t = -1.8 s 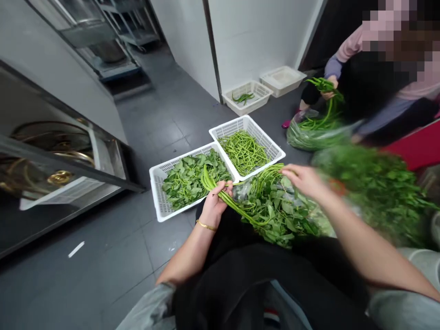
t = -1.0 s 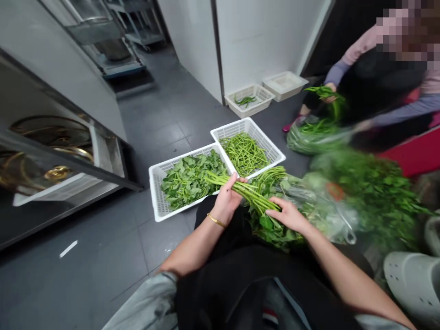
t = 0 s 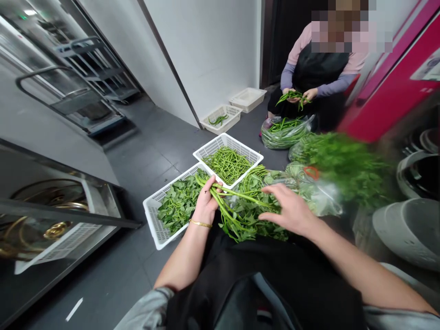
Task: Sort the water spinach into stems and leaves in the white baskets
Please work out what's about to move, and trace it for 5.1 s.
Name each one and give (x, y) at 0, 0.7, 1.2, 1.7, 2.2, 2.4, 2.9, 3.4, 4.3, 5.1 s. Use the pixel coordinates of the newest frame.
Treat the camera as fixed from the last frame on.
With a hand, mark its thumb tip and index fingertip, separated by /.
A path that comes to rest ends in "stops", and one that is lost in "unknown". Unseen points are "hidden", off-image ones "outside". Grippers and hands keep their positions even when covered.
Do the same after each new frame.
bunch of water spinach stalks: (220, 198) (220, 205) (221, 198) (216, 197) (218, 197) (216, 199) (206, 206) (176, 216) (202, 208) (208, 209)
left hand: (216, 175)/(215, 183) (209, 178)/(210, 184) (214, 180)/(214, 184) (222, 184)/(219, 188) (226, 185)/(224, 189) (221, 188)/(219, 194) (204, 197)/(206, 204) (165, 211)/(168, 217) (204, 202)/(204, 208) (210, 202)/(209, 207)
right hand: (263, 210)/(263, 197) (264, 194)/(259, 196) (251, 213)/(251, 215) (259, 201)/(260, 207) (247, 203)/(251, 206) (261, 182)/(260, 193) (262, 173)/(259, 182) (251, 186)/(250, 187) (307, 156)/(306, 164) (277, 200)/(287, 198)

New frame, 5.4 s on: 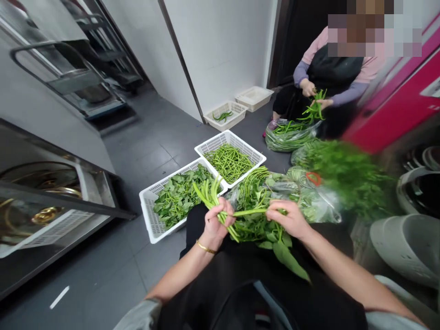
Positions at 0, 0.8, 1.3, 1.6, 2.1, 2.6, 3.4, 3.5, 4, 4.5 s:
bunch of water spinach stalks: (221, 213) (219, 210) (227, 204) (227, 201) (229, 189) (203, 193) (219, 197) (215, 199) (212, 201) (209, 190)
handful of water spinach leaves: (283, 246) (280, 202) (262, 231) (268, 229) (253, 214) (246, 175) (281, 224) (293, 228) (271, 225) (291, 245)
left hand: (223, 203)/(220, 208) (216, 197)/(216, 204) (232, 195)/(238, 191) (235, 200)/(242, 195) (233, 186)/(239, 180) (197, 178)/(203, 178) (212, 181)/(216, 185) (208, 180)/(212, 184) (218, 194)/(217, 189) (214, 184)/(213, 181)
right hand: (262, 207)/(267, 218) (287, 174)/(283, 185) (241, 210)/(241, 198) (243, 225)/(240, 215) (235, 200)/(235, 199) (238, 169)/(238, 169) (281, 201)/(276, 196) (295, 203)/(290, 199) (258, 201)/(252, 194) (274, 220)/(267, 213)

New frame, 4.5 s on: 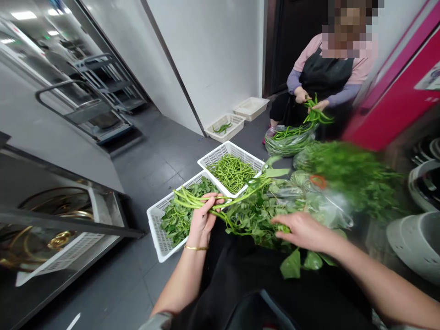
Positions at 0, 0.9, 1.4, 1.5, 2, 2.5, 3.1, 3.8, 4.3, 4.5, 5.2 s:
bunch of water spinach stalks: (212, 205) (234, 203) (198, 203) (201, 202) (213, 212) (223, 214) (220, 210) (228, 211) (216, 214) (213, 214) (221, 221)
handful of water spinach leaves: (299, 257) (271, 235) (330, 255) (323, 264) (303, 224) (304, 237) (304, 233) (292, 233) (324, 239) (335, 241) (285, 251)
left hand: (216, 199)/(216, 196) (248, 218)/(247, 212) (197, 197)/(194, 191) (199, 196)/(195, 190) (218, 204)/(214, 201) (231, 209)/(229, 207) (233, 207)/(232, 205) (238, 208)/(236, 208) (219, 202)/(216, 201) (212, 201)/(209, 200) (223, 207)/(218, 208)
right hand: (279, 231)/(272, 224) (245, 216)/(248, 219) (308, 221)/(307, 222) (301, 226)/(298, 229) (297, 201)/(286, 192) (284, 212)/(284, 218) (288, 202)/(286, 203) (275, 209)/(277, 208) unknown

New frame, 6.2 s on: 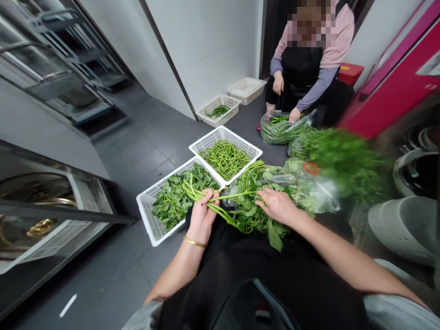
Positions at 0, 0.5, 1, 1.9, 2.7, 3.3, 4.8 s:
bunch of water spinach stalks: (213, 203) (217, 206) (220, 202) (198, 207) (195, 198) (216, 193) (219, 202)
handful of water spinach leaves: (274, 226) (277, 223) (266, 227) (256, 200) (251, 222) (282, 220) (278, 215)
left hand: (215, 192)/(210, 194) (218, 194)/(213, 198) (227, 193)/(223, 193) (201, 197)/(200, 201) (184, 187)/(180, 186) (216, 184)/(210, 188) (219, 195)/(213, 198)
right hand: (259, 203)/(259, 199) (270, 197)/(269, 202) (249, 212)/(255, 213) (257, 176)/(256, 179) (231, 210)/(234, 202) (264, 191)/(260, 198) (281, 179)/(281, 192)

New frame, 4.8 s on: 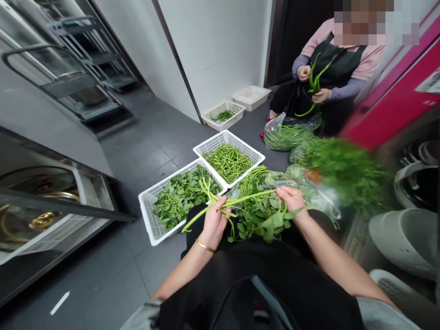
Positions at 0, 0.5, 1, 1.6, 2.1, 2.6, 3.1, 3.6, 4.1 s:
bunch of water spinach stalks: (223, 204) (217, 200) (221, 199) (205, 195) (183, 195) (190, 197) (196, 200) (196, 204) (200, 208)
handful of water spinach leaves: (280, 218) (272, 225) (268, 229) (275, 218) (273, 238) (255, 229) (299, 200) (266, 211) (255, 231)
left hand: (223, 196)/(217, 199) (224, 193)/(218, 196) (228, 192)/(223, 195) (205, 185)/(202, 188) (171, 179)/(168, 184) (180, 185)/(176, 189) (193, 184)/(192, 192) (195, 189)/(194, 197) (198, 188)/(197, 198)
right hand: (285, 184)/(284, 197) (252, 209)/(263, 215) (254, 207)/(258, 208) (262, 202)/(259, 192) (256, 216)/(252, 210) (227, 226)/(230, 233) (288, 172)/(289, 183) (264, 182)/(264, 192) (232, 220)/(235, 226)

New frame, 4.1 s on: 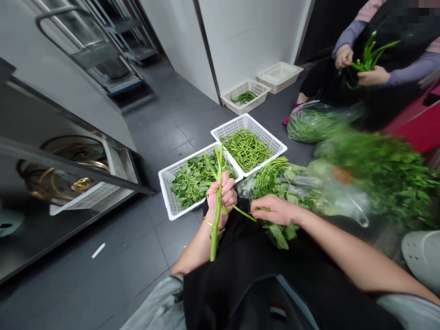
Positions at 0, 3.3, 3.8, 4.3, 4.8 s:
left hand: (219, 177)/(218, 186) (200, 187)/(199, 186) (260, 178)/(260, 172) (274, 181)/(276, 179) (269, 176)/(270, 173)
right hand: (253, 215)/(255, 222) (275, 203)/(274, 204) (267, 179)/(268, 180) (275, 177)/(275, 179) (282, 181)/(281, 183)

